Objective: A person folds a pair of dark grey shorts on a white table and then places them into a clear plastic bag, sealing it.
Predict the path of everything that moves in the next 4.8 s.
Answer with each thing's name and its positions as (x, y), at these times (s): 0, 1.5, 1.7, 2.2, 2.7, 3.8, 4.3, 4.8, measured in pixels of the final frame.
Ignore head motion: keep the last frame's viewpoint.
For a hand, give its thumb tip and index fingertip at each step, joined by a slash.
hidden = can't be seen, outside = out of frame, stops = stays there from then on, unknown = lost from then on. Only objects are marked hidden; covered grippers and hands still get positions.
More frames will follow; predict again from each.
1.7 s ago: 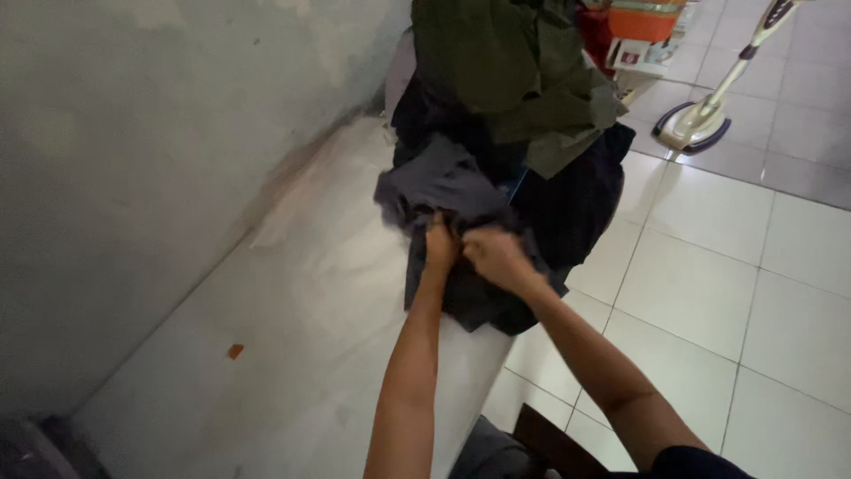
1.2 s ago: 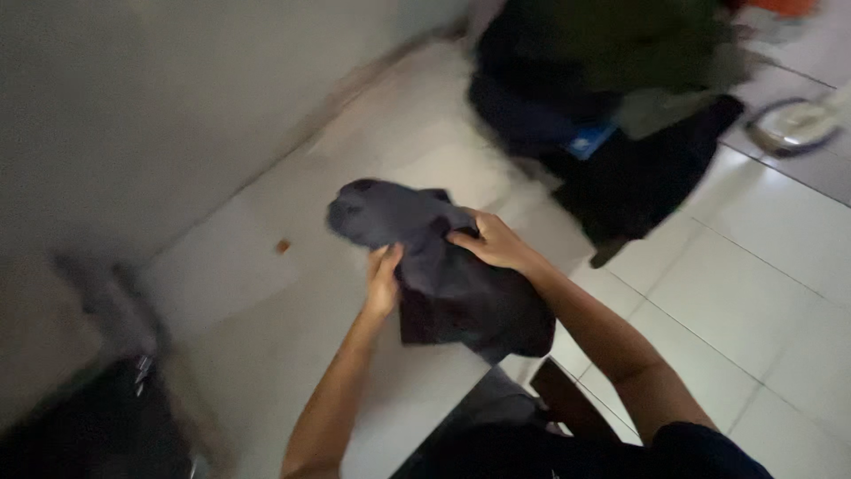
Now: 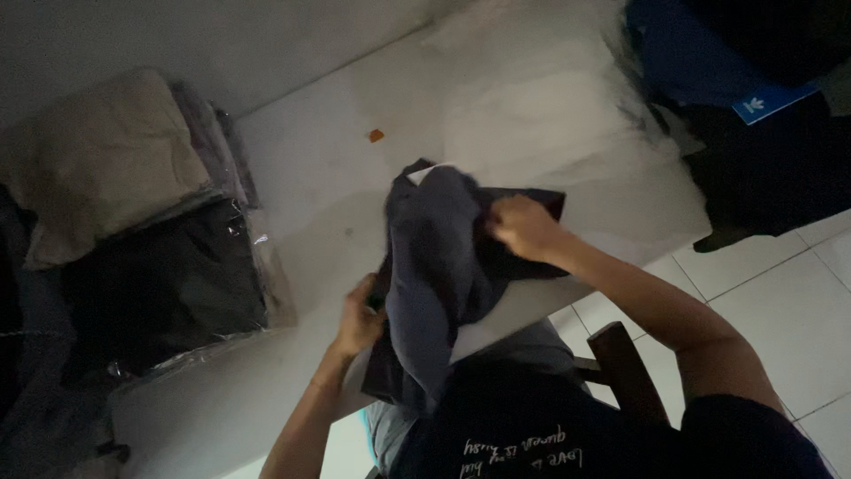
dark grey shorts: (443, 273) (401, 255) (401, 265) (398, 225) (406, 227) (420, 267) (418, 252) (406, 259)
left hand: (399, 298)/(393, 285) (325, 320)/(313, 296) (296, 305)/(295, 326) (276, 286)/(265, 261) (357, 324)/(322, 307) (272, 300)/(304, 323) (297, 304)/(290, 288) (256, 296)/(289, 264)
right hand: (489, 229)/(491, 226) (485, 353)/(438, 313) (437, 369)/(420, 355) (426, 191)/(428, 192) (519, 251)/(533, 239) (531, 196)/(542, 194) (495, 132)/(504, 135) (412, 217)/(403, 205)

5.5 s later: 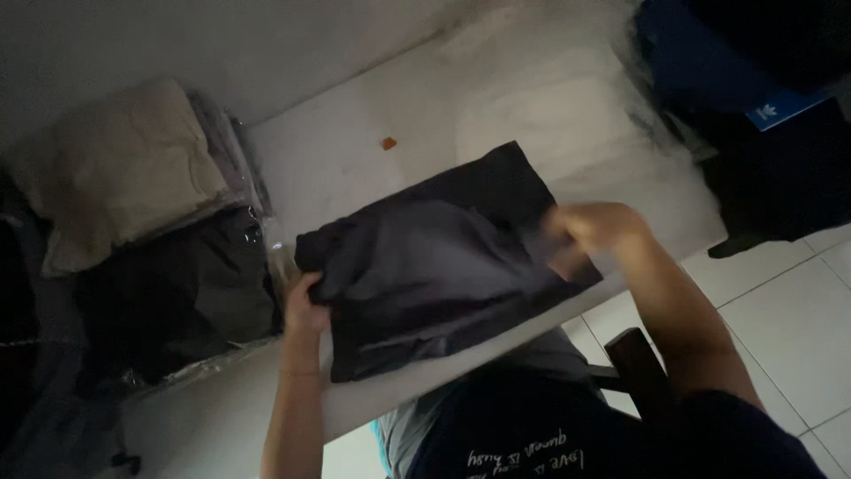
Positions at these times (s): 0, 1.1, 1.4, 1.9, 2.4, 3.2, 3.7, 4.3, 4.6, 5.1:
dark grey shorts: (439, 263) (454, 269) (456, 266) (461, 268) (460, 255) (458, 250) stops
left hand: (322, 267)/(320, 257) (293, 228)/(288, 220) (338, 244)/(332, 235) (351, 229)/(322, 217) (344, 225)/(333, 221) (363, 251)/(361, 212) (366, 249)/(340, 206) (349, 220)/(343, 210) (368, 305)/(366, 260) (349, 261)/(334, 250)
right hand: (534, 252)/(515, 227) (503, 139)/(506, 134) (519, 133)/(520, 130) (507, 132)/(526, 127) (525, 126)/(521, 127) (496, 130)/(501, 128) (496, 133)/(504, 127) (528, 186)/(539, 177) (518, 230)/(535, 220) (524, 200)/(542, 172)

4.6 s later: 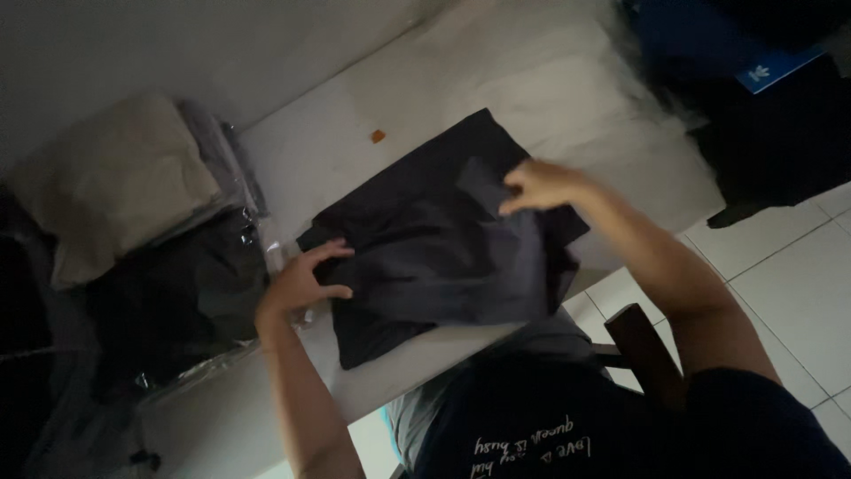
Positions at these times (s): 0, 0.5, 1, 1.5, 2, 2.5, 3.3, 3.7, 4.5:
left hand: (357, 296)/(353, 253) (336, 256)/(321, 246) (328, 250)/(300, 238) (311, 256)/(285, 246) (330, 283)/(290, 271) (311, 245)/(303, 247) (339, 265)/(343, 248) (328, 268)/(311, 264) (301, 214)/(307, 217)
right hand: (501, 213)/(519, 202) (504, 182)/(522, 154) (480, 154)/(499, 149) (514, 126)/(524, 123) (541, 223)/(550, 188) (487, 149)/(483, 120) (507, 151)/(513, 150) (520, 161)/(524, 155) (493, 129)/(506, 116)

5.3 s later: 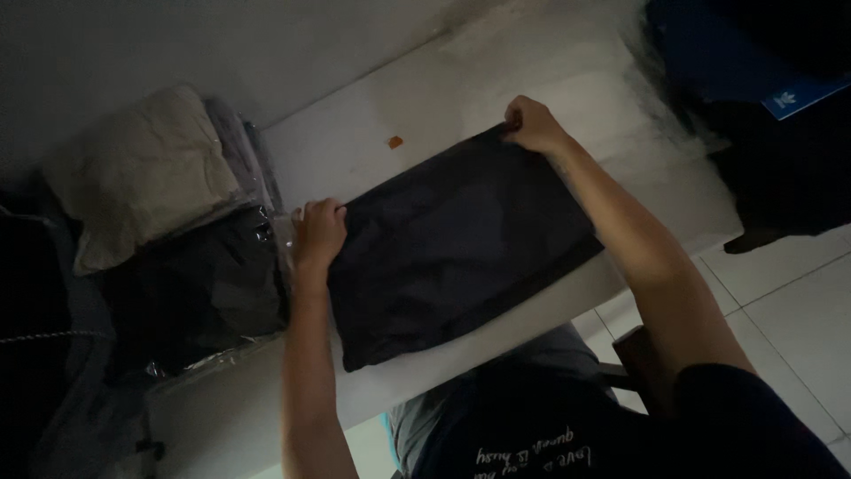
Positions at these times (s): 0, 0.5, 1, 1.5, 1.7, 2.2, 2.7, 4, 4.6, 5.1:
left hand: (343, 206)/(340, 211) (340, 218)/(334, 204) (343, 210)/(333, 212) (391, 352)/(369, 304) (379, 353)/(370, 333) (381, 327)/(371, 325) (337, 318)/(328, 316) (359, 223)/(347, 218) (447, 198)/(451, 184) (497, 179)/(490, 154)
right hand: (495, 138)/(505, 119) (498, 133)/(504, 121) (488, 129)/(506, 111) (563, 223)/(574, 204) (573, 228)/(581, 217) (559, 169)/(568, 152) (561, 145)/(564, 128) (526, 152)/(537, 149) (529, 148)/(541, 151) (569, 254)/(585, 241)

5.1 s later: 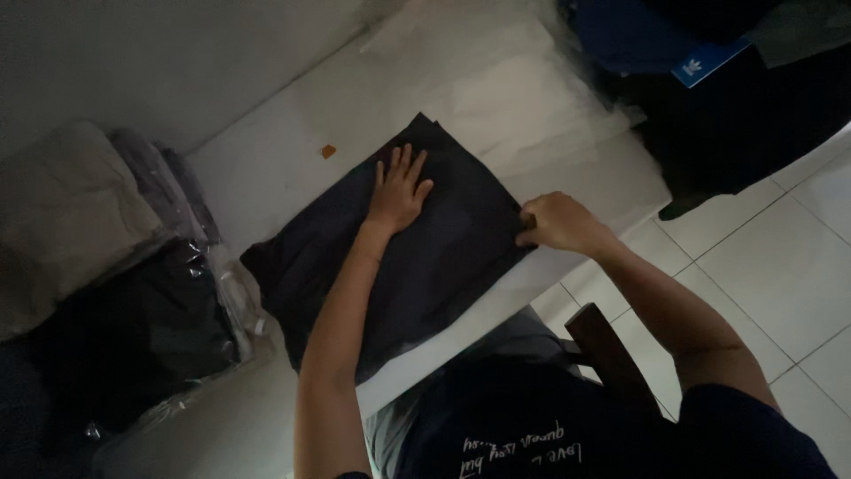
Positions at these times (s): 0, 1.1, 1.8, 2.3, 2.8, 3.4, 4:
left hand: (432, 178)/(423, 152) (396, 348)/(390, 314) (320, 292)/(276, 278) (262, 254)/(244, 263) (262, 257)/(250, 266) (261, 283)/(269, 261) (262, 248)/(258, 249)
right hand: (512, 243)/(527, 228) (500, 220)/(509, 194) (368, 252)/(360, 223) (382, 175)/(390, 147) (405, 159)/(410, 134) stops

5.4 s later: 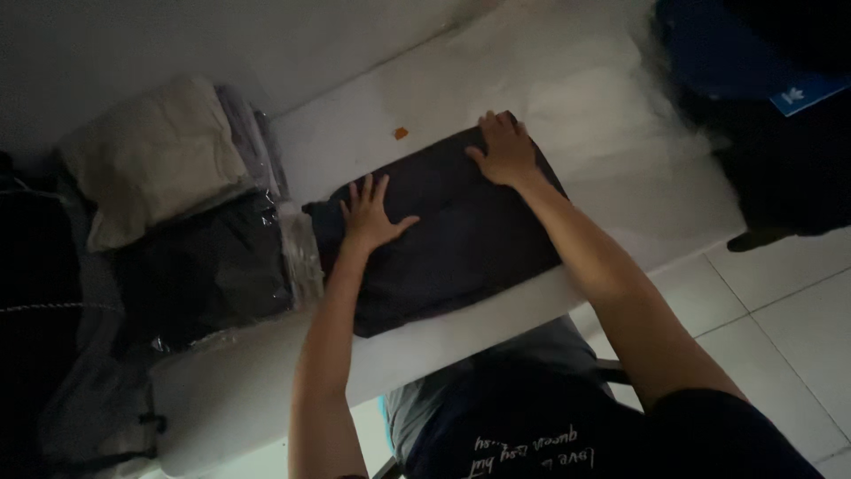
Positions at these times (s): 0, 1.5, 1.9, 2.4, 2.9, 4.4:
left hand: (418, 218)/(385, 178) (356, 319)/(371, 311) (350, 319)/(371, 316) (390, 278)/(388, 249) (405, 297)/(391, 252) (411, 238)/(372, 196)
right hand: (468, 147)/(481, 122) (466, 175)/(473, 142) (466, 176)/(473, 142) (465, 175)/(472, 143) (467, 177)/(475, 147) (495, 140)/(523, 115)

